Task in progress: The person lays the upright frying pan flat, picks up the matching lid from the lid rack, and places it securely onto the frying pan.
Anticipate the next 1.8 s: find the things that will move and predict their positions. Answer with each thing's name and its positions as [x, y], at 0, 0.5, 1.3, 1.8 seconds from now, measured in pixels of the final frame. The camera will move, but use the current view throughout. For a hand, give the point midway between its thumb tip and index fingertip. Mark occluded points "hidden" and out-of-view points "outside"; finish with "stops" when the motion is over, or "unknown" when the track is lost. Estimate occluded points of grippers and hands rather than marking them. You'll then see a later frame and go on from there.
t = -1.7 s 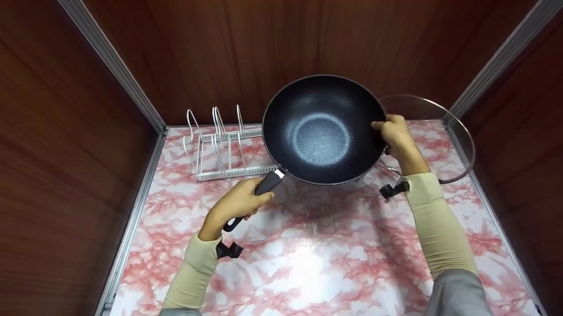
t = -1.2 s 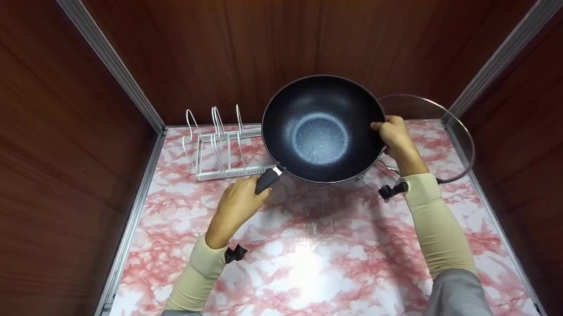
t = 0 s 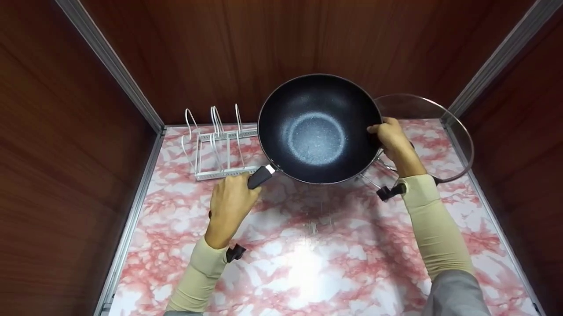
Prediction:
black frying pan: [320, 129] [322, 135] [326, 143] [326, 145]

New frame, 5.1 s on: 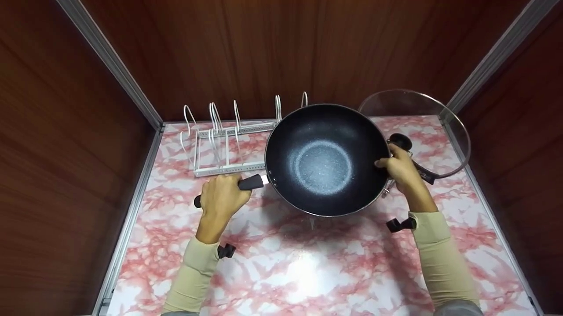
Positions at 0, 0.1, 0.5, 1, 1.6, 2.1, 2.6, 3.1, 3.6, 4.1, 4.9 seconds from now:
black frying pan: [327, 160] [328, 161] [327, 162] [328, 163] [327, 164] [326, 166] [324, 170] [324, 173] [323, 176] [322, 179] [322, 184]
left hand: [244, 186] [244, 186] [244, 187] [244, 187] [245, 189] [245, 190] [244, 194] [243, 197] [243, 199] stops
right hand: [381, 155] [381, 155] [381, 157] [380, 159] [380, 160] [379, 162] [377, 168] [376, 171] [374, 171] [374, 171] [372, 177]

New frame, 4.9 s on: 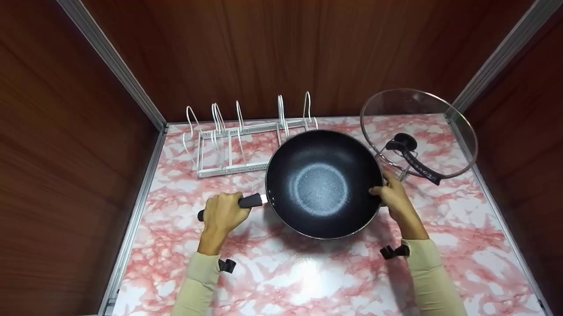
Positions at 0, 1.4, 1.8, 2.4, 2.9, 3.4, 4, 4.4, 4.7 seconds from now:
black frying pan: [325, 184] [322, 193] [322, 194] [320, 197] stops
right hand: [376, 178] [373, 191] [371, 191] [369, 195] [368, 197] stops

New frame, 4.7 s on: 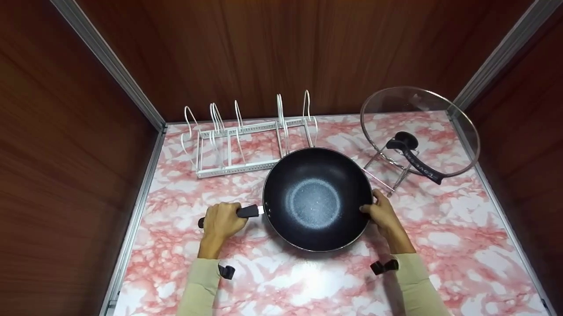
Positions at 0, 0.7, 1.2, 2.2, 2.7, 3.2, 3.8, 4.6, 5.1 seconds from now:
left hand: [243, 214] [243, 215] [243, 214] [243, 212] [245, 210] [250, 212] [253, 212] [253, 200] [258, 193]

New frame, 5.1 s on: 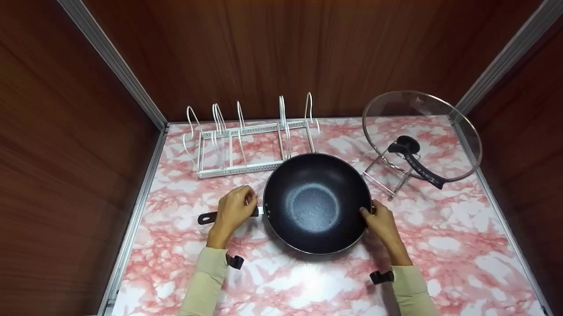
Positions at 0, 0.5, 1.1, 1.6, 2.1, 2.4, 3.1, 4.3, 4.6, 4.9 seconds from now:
left hand: [259, 195] [270, 190] [285, 185] [295, 183] [306, 177] [312, 175] [326, 171] [348, 166] [352, 164] [354, 162]
right hand: [367, 205] [369, 204] [371, 200] [374, 196] [378, 198] [377, 197] [376, 192] [376, 182] [379, 180] [381, 177]

